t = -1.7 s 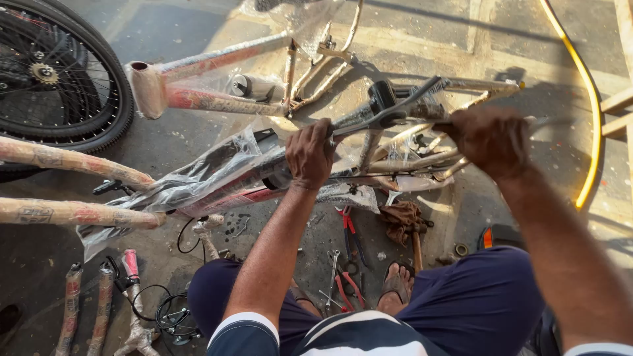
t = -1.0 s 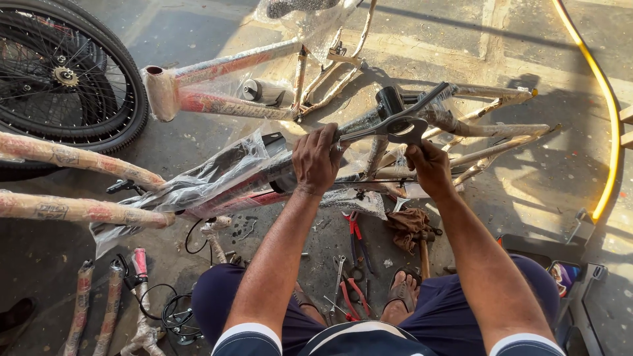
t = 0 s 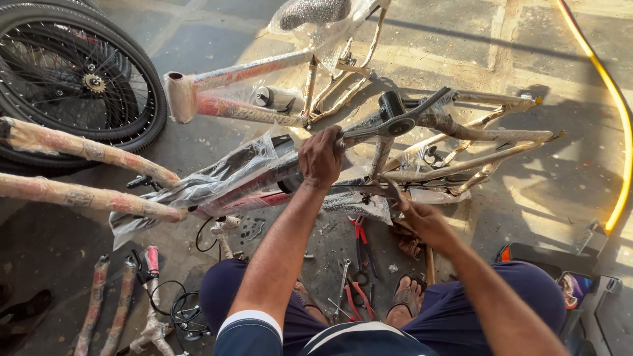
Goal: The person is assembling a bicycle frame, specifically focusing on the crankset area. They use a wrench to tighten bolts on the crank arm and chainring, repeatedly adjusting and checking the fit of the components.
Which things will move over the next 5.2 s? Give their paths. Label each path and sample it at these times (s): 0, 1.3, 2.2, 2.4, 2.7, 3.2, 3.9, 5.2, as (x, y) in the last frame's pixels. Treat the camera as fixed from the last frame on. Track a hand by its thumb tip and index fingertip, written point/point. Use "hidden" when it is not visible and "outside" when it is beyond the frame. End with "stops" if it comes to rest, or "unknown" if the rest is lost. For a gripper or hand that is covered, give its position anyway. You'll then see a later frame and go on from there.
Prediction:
large double open-ended steel wrench: (409, 211) (386, 158) (380, 189) (354, 165) (348, 73) (408, 38) (384, 56) (322, 118)
dark metal bicycle crank: (396, 125) (399, 106) (423, 98) (423, 98) (423, 98) (423, 98) (423, 98) (388, 118)
plastic-wrapped black and red bicycle frame with fork: (302, 170) (311, 151) (328, 147) (328, 147) (321, 150) (353, 164) (327, 162) (317, 156)
left hand: (353, 136)/(339, 128) (363, 128)/(356, 129) (387, 210)/(385, 207) (356, 177)/(346, 180) (357, 90)/(344, 91) (400, 78)/(401, 60) (384, 84)/(365, 73) (322, 120)/(298, 109)
right hand: (403, 204)/(393, 211) (383, 154)/(370, 167) (392, 179)/(382, 180) (438, 145)/(435, 146) (429, 123)/(444, 107) (409, 126)/(446, 106) (410, 127)/(440, 110) (401, 110)/(389, 94)

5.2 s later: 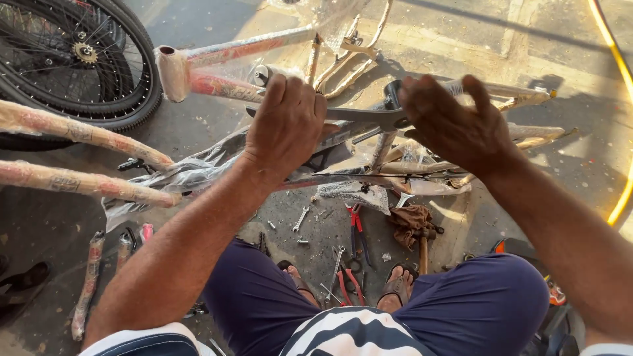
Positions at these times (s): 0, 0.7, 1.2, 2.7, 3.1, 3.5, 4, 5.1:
large double open-ended steel wrench: (324, 113) (318, 122) (318, 118) (337, 114) (337, 115) (323, 124) (321, 139) (393, 252)
dark metal bicycle crank: (398, 119) (415, 116) (417, 109) (424, 116) (418, 116) (404, 117) (398, 115) (386, 101)
left hand: (324, 115)/(299, 102) (378, 152)/(387, 108) (364, 136)/(386, 108) (324, 120)/(317, 108) (325, 116)/(306, 123) (313, 130)/(283, 139) (313, 153)/(280, 155) (384, 262)/(377, 259)
right hand: (412, 108)/(400, 93) (401, 111)/(406, 98) (403, 107)/(408, 98) (413, 131)/(446, 100) (553, 37)/(479, 66) (524, 29)/(468, 83) (469, 38)/(430, 76) (398, 77)/(389, 97)

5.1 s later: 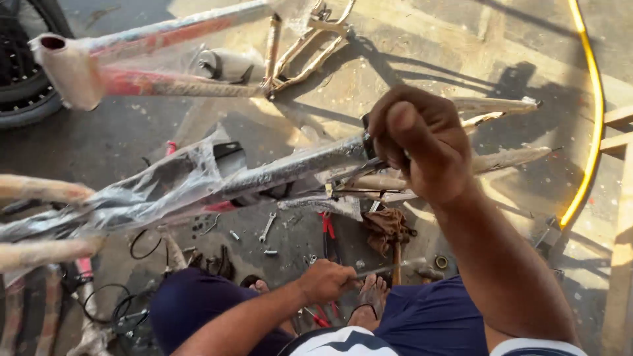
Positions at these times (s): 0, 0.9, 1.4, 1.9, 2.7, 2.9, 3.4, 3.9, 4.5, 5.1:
large double open-ended steel wrench: (368, 273) (433, 140) (426, 126) (419, 132) (351, 238) (351, 274) (346, 263) (351, 255) (325, 250) (324, 263)
dark metal bicycle crank: (381, 160) (374, 137) (370, 135) (369, 139) (389, 156) stops
plastic-wrapped black and red bicycle frame with fork: (277, 178) (269, 170) (266, 168) (265, 178) (257, 199) (257, 199) (257, 199) (257, 199) (257, 199) (264, 191)
left hand: (359, 286)/(351, 281) (346, 141)/(345, 107) (342, 137)/(337, 111) (345, 139)/(339, 111) (328, 229)/(336, 213) (330, 232)/(335, 225) (323, 224)/(325, 210) (314, 229)/(315, 218) (284, 199)/(277, 193) (350, 170)/(329, 128)
right hand: (397, 118)/(379, 133) (385, 118)/(418, 91) (382, 101)/(398, 89) (387, 117)/(399, 100) (335, 231)/(335, 233) (339, 245)/(330, 248) (344, 237)/(332, 247) (339, 240)/(336, 240) (314, 252)/(319, 248) (322, 242)/(322, 225)

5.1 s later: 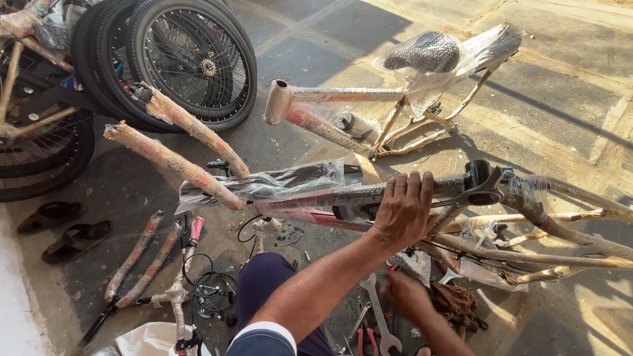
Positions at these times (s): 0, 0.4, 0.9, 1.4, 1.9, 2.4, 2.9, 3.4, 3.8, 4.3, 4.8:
dark metal bicycle crank: (481, 194) (469, 193) (466, 194) (470, 194) (474, 195) (479, 199) (469, 197) (473, 200) (477, 205) stops
plastic-wrapped black and red bicycle frame with fork: (374, 198) (369, 204) (369, 204) (369, 203) (370, 202) (368, 199) (372, 194) (379, 190) (372, 197) (368, 213) (356, 208)
left hand: (435, 211)/(426, 175) (425, 193)/(422, 171) (424, 193)/(435, 166) (424, 194)/(437, 169) (427, 203)/(434, 177) (435, 209)/(426, 177) (432, 205)/(417, 176) (435, 201)/(417, 174) (429, 204)/(407, 183) (426, 218)/(410, 194) (423, 219)/(415, 187)
right hand: (384, 290)/(386, 275) (511, 195)/(479, 187) (473, 185)/(463, 171) (475, 185)/(480, 173) (484, 207)/(470, 191) (494, 211)/(503, 190) (497, 183)/(493, 173) (495, 182)/(506, 182) (488, 194)/(509, 192) (389, 293)/(395, 282) (374, 324)/(379, 317)

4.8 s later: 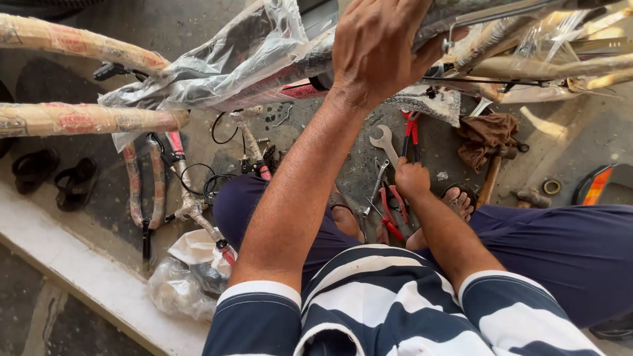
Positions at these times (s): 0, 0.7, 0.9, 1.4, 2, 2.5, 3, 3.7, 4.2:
large double open-ended steel wrench: (401, 170) (422, 163) (459, 142) (485, 20) (489, 35) hidden hidden hidden hidden
dark metal bicycle crank: (514, 8) (514, 8) (514, 8) (514, 8) outside outside outside outside outside
plastic-wrapped black and red bicycle frame with fork: (341, 57) (376, 35) stops
left hand: (456, 38)/outside (426, 29)/outside (444, 44)/(434, 22) (509, 26)/(480, 32) outside outside outside outside outside
right hand: (401, 172)/(405, 164) (413, 153)/(407, 157) (466, 125)/(451, 134) (466, 43)/(435, 18) (474, 35)/(428, 1) (438, 59)/(422, 21) (404, 66)/(387, 57) (394, 101)/(393, 87) (439, 67)/(429, 46)

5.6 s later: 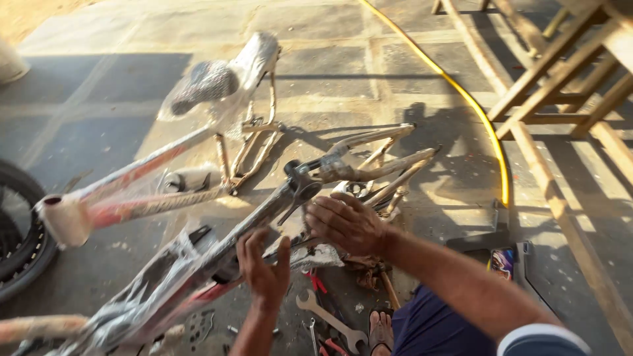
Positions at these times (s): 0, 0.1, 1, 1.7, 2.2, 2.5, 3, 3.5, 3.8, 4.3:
dark metal bicycle crank: (306, 188) (305, 189) (291, 206) (285, 203) (290, 199) (295, 196) (289, 191) (282, 208) (281, 209) (291, 195)
plastic-wrapped black and red bicycle frame with fork: (237, 242) (237, 242) (237, 242) (237, 242) (237, 242) (237, 242) (237, 242) (218, 263) stops
left hand: (286, 238)/(266, 231) (273, 230)/(289, 235) (292, 242)/(265, 241) (280, 214)/(265, 188) (277, 214)/(269, 199) (294, 222)/(271, 193) (288, 230)/(269, 224) (265, 223)/(253, 205) (281, 222)/(251, 206) (277, 220)/(259, 211)
right hand: (314, 228)/(308, 218) (325, 187)/(306, 194) (300, 182)/(290, 183) (296, 198)/(289, 187) (298, 197)/(294, 192) (304, 193)/(300, 184) (274, 165)/(292, 151) (265, 189)/(280, 160) (241, 194)/(274, 176) (210, 232)/(244, 226)

